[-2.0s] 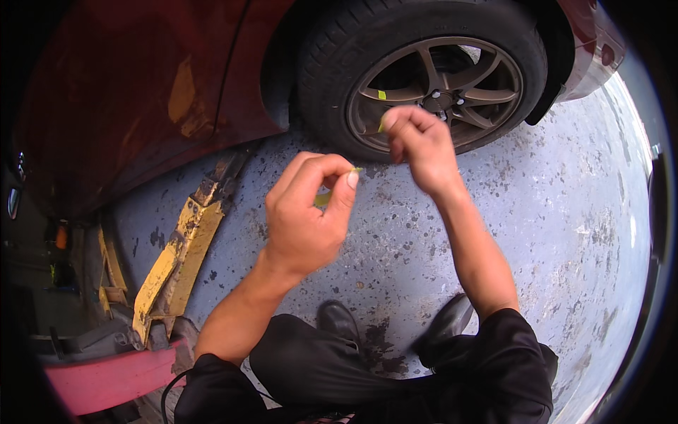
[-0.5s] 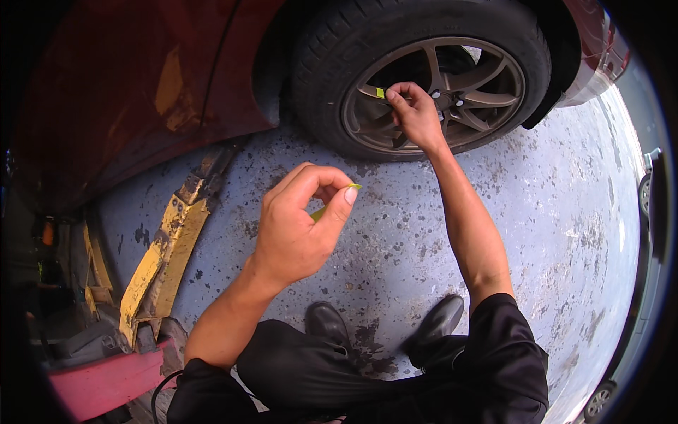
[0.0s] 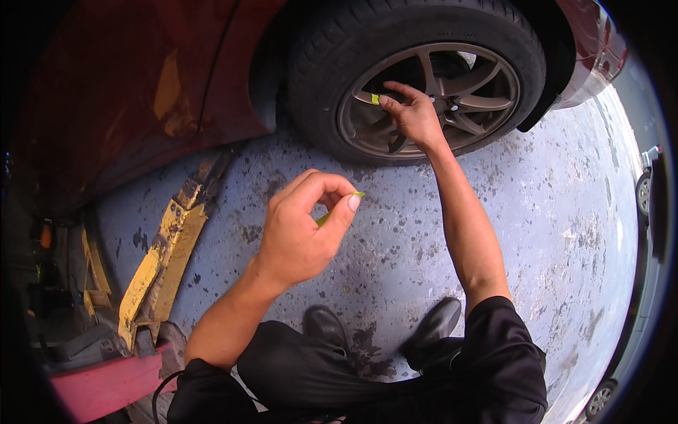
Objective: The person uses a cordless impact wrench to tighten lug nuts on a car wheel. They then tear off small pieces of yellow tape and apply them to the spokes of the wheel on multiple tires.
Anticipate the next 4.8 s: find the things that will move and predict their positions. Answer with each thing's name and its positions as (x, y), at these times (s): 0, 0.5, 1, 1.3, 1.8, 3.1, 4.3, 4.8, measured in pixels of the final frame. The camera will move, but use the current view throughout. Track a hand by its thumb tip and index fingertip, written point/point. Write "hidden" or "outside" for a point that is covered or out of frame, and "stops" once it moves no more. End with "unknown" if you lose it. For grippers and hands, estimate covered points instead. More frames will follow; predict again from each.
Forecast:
long yellow tape strip: (324, 218) (336, 222) (380, 202) (343, 227) (448, 290) hidden hidden hidden
left hand: (356, 200)/(348, 196) (367, 205)/(359, 201) (381, 207)/(372, 203) (373, 211)/(365, 206) (468, 284)/(468, 275) unknown
right hand: (380, 99)/(384, 87) (377, 92)/(380, 91) (385, 104)/(387, 89) (362, 145)/(363, 96) (402, 204)/(415, 180) unknown

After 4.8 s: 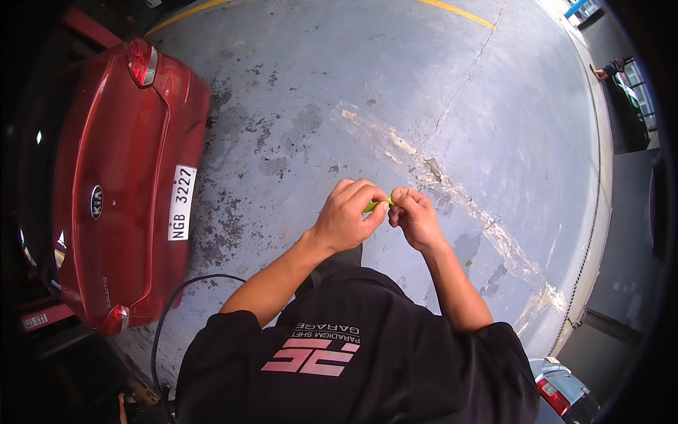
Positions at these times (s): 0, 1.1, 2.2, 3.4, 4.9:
long yellow tape strip: (372, 207) outside outside outside (156, 53)
small yellow tape piece: hidden outside outside outside (149, 65)
left hand: (383, 209)/(380, 204) outside outside outside (154, 53)/(155, 56)
right hand: (395, 195)/(392, 203) outside outside outside (151, 59)/(151, 66)

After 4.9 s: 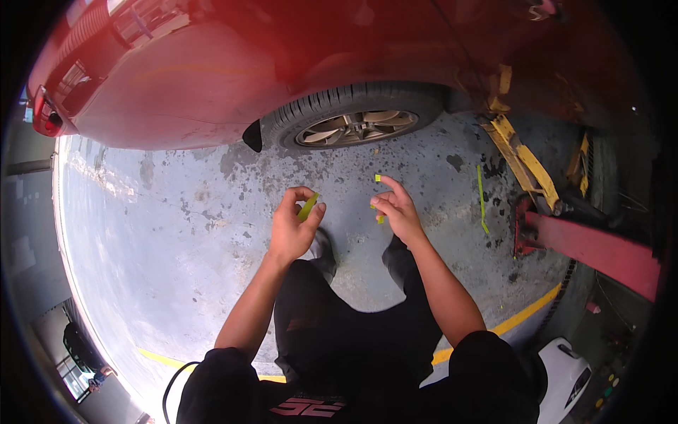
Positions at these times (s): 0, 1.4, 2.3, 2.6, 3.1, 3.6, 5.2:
long yellow tape strip: (307, 208) hidden hidden hidden (318, 153) (314, 153) (304, 145)
small yellow tape piece: (378, 178) hidden hidden hidden hidden (349, 142) (317, 135)
small yellow tape piece: (381, 219) hidden (373, 181) (364, 183) (368, 179) (360, 158) (333, 123)
left hand: (323, 208)/(311, 195) (318, 162)/(315, 139) (312, 160)/(310, 138) (344, 155)/(341, 133) (346, 156)/(344, 135) (330, 157)/(314, 144) (318, 143)/(299, 137)
right hand: (374, 199)/(377, 180) (373, 184)/(370, 171) (367, 188)/(365, 174) (361, 190)/(356, 175) (364, 187)/(359, 172) (358, 144)/(349, 139) (325, 127)/(326, 122)

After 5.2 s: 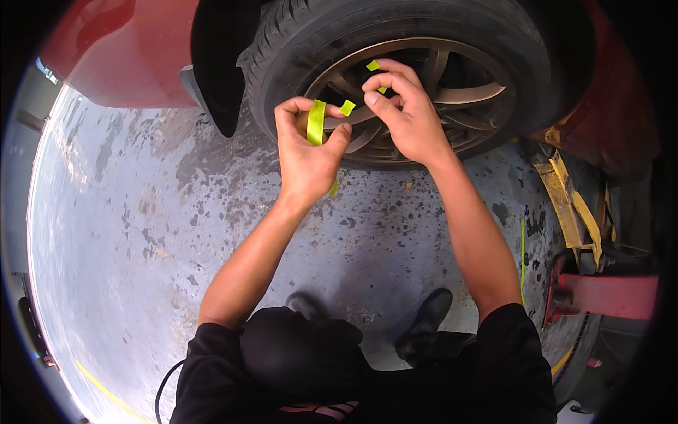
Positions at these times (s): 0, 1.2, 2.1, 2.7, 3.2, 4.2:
long yellow tape strip: (316, 123) (322, 130) (325, 133) (322, 138) (321, 141) (339, 107)
small yellow tape piece: (347, 107) (363, 89) stops
small yellow tape piece: (373, 66) (372, 57) hidden hidden (373, 58) (376, 102)
small yellow tape piece: (382, 89) hidden hidden (381, 73) (380, 73) hidden
left hand: (345, 125)/(310, 105) (350, 134)/(320, 113) (351, 138)/(322, 118) (349, 142)/(321, 122) (347, 145)/(320, 125) (371, 106)/(339, 92)
right hand: (368, 94)/(368, 88) (368, 83)/(367, 80) (362, 83)/(365, 77) (362, 77)/(367, 55) (363, 81)/(378, 53) (388, 99)/(395, 74)

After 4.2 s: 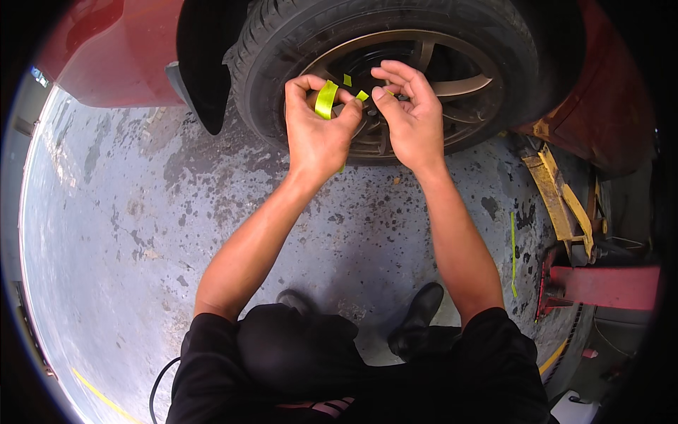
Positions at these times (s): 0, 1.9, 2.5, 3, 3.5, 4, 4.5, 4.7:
long yellow tape strip: (325, 101) (309, 123) (310, 123) (312, 125) (312, 127) (309, 127) (327, 114) (322, 116)
small yellow tape piece: (362, 95) (353, 82) stops
small yellow tape piece: hidden hidden hidden hidden (377, 93) (371, 105) (363, 116) (359, 117)
left hand: (358, 100)/(325, 85) (336, 126)/(309, 110) (337, 126)/(310, 110) (339, 129)/(311, 111) (340, 131)/(313, 113) (338, 130)/(309, 112) (357, 120)/(326, 101) (356, 120)/(324, 102)
right hand: (374, 92)/(381, 67) (360, 76)/(358, 72) (359, 77)/(358, 73) (358, 76)/(364, 62) (358, 79)/(362, 64) (378, 90)/(381, 67) (380, 105)/(383, 73) (374, 106)/(377, 86)

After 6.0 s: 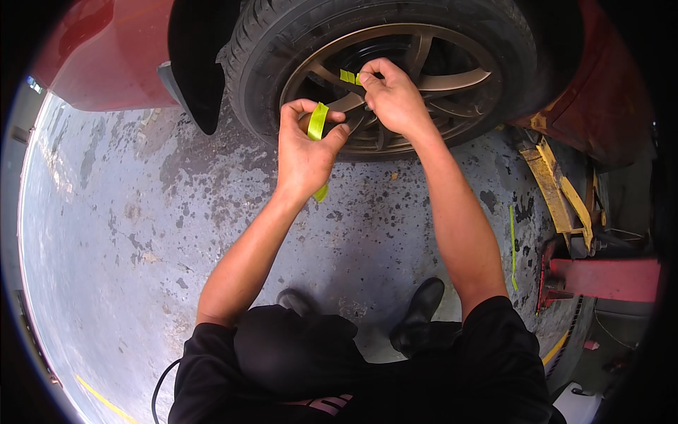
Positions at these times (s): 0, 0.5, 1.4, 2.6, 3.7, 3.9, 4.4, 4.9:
long yellow tape strip: (317, 121) (316, 121) (306, 126) (290, 135) hidden hidden hidden hidden
small yellow tape piece: (358, 79) (356, 80) (352, 79) hidden (567, 29) (567, 29) hidden hidden
left hand: (343, 125)/(317, 109) (343, 126)/(316, 109) (333, 128)/(306, 113) (320, 142)/(290, 118) unknown
right hand: (362, 76)/(361, 78) (359, 76)/(361, 77) (358, 118)/(363, 77) (342, 132)/(354, 75) (611, 330)/(591, 293) unknown

